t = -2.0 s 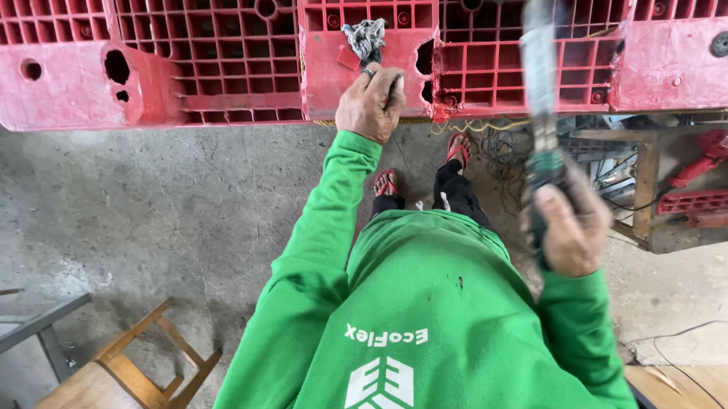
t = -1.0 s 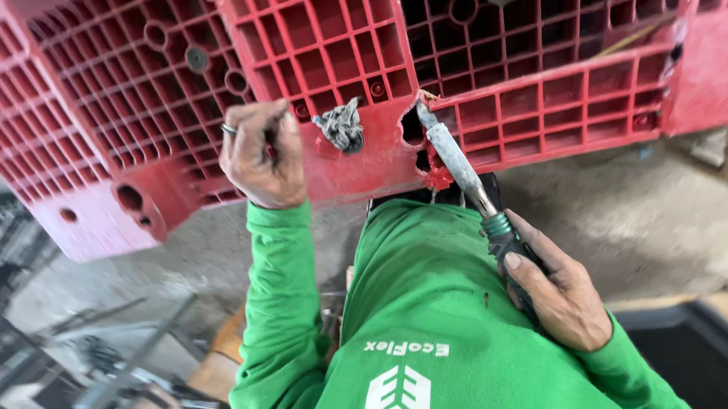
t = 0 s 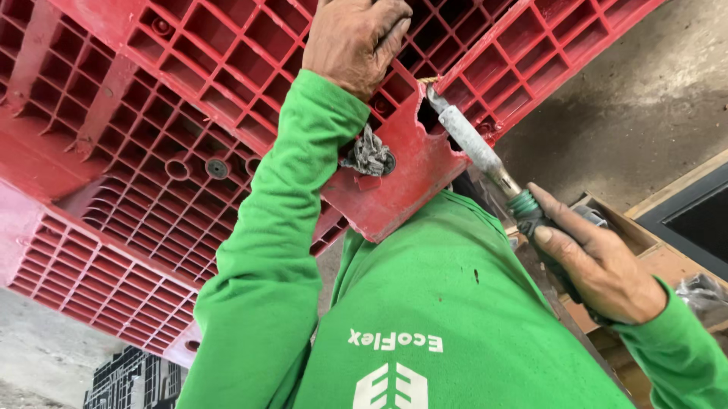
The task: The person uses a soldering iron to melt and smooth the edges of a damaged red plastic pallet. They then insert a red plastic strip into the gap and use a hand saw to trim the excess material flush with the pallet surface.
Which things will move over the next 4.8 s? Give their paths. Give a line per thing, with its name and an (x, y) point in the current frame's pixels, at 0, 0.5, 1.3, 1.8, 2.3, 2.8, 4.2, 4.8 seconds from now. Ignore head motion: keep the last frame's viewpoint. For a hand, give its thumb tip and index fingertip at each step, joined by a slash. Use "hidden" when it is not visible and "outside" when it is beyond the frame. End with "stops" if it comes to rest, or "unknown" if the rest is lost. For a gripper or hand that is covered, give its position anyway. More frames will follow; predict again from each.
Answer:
soldering iron with green handle: (506, 184) (587, 191) (606, 142) (606, 162) (583, 172) (579, 175) (574, 184) (570, 182)
small red plastic piece: (366, 182) (366, 182) (375, 160) hidden hidden hidden (429, 72) hidden
left hand: (397, 33)/(400, 22) (341, 144)/(327, 143) (411, 177)/(396, 173) (430, 43)/(431, 33) (439, 50)/(439, 41) (464, 55)/(454, 46) (459, 68)/(468, 52) (453, 54)/(454, 44)
right hand: (541, 247)/(530, 206) (600, 260)/(605, 198) (628, 214)/(624, 144) (605, 233)/(626, 171) (579, 245)/(598, 189) (573, 247)/(594, 192) (570, 250)/(587, 199) (567, 250)/(585, 198)

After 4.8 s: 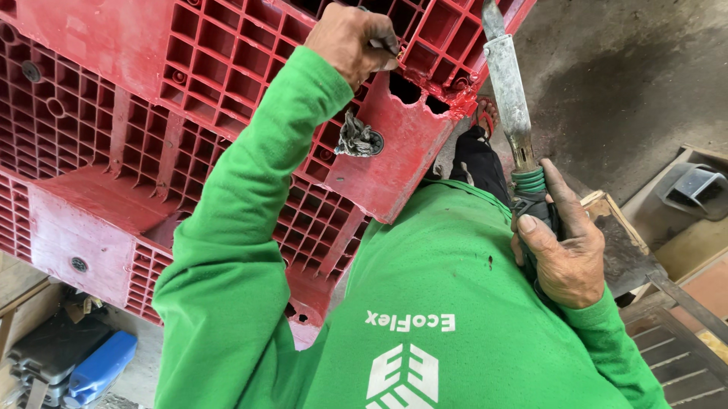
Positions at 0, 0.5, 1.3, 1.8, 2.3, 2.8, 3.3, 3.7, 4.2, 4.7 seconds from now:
soldering iron with green handle: (522, 153) (523, 156) (546, 142) outside hidden hidden hidden hidden outside hidden
small red plastic piece: hidden hidden (376, 9) outside outside hidden outside outside outside hidden
left hand: (391, 60)/(389, 52) (389, 57)/(395, 46) outside outside outside unknown
right hand: (525, 222)/(546, 165) (522, 221)/(547, 165) (530, 213)/(567, 149) outside outside unknown

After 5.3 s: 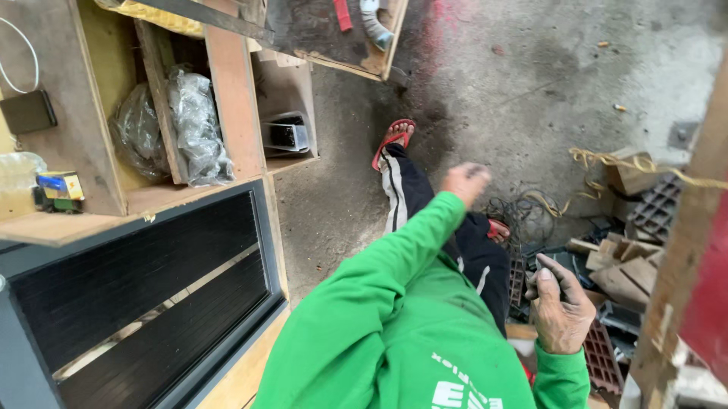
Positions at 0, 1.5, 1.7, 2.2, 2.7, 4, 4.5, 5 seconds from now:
long red plastic strip: (342, 14) outside outside outside outside outside outside outside
left hand: (495, 171)/(492, 166) (613, 288)/(608, 281) (662, 316)/(655, 308) (727, 277)/(708, 278) (703, 261)/(688, 262) outside (726, 246)/(703, 246) outside/(716, 247)
right hand: (545, 274)/(544, 258) (683, 282)/(696, 268) outside outside outside outside outside outside

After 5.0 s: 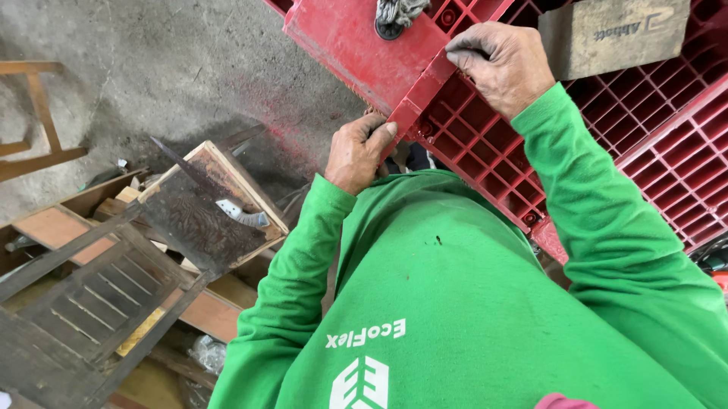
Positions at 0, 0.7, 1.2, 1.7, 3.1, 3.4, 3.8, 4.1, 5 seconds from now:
long red plastic strip: (412, 105) (397, 86) outside outside stops
hand saw with blue handle: hidden hidden hidden hidden hidden outside outside outside (638, 247)
left hand: (392, 128)/(395, 134) (382, 112)/(374, 102) outside outside outside outside outside outside (615, 144)/(652, 134)
right hand: (452, 60)/(452, 50) (481, 104)/(480, 95) (556, 117)/(565, 104) (571, 165)/(600, 150) outside outside outside outside (596, 288)/(618, 271)

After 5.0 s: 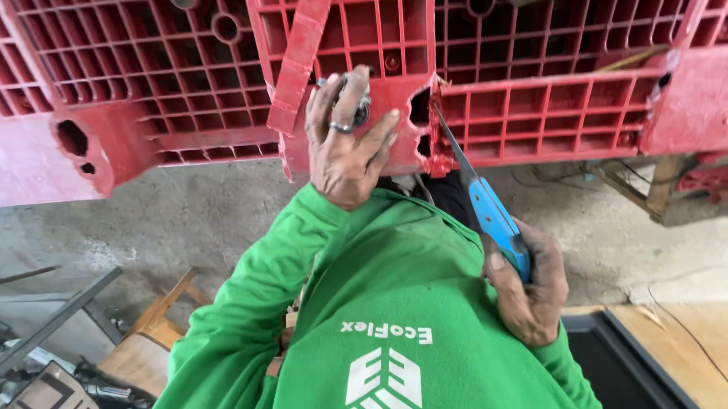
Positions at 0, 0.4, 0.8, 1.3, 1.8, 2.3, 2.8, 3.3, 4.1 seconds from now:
long red plastic strip: (299, 59) (299, 59) (379, 134) (420, 173) (426, 145) (427, 142) (310, 91) (309, 45) (309, 45)
hand saw with blue handle: (485, 199) (484, 216) (497, 211) (499, 213) (492, 217) (488, 221) (456, 206) (430, 144) (422, 125)
left hand: (390, 127)/(395, 103) (350, 73)/(322, 40) unknown
right hand: (499, 255)/(516, 223) (489, 250)/(510, 221) (502, 259)/(522, 231) (506, 263)/(524, 235) (500, 266)/(520, 236) (498, 270)/(517, 239) (465, 244)/(482, 211) (434, 203)/(450, 170) (424, 172)/(428, 166)

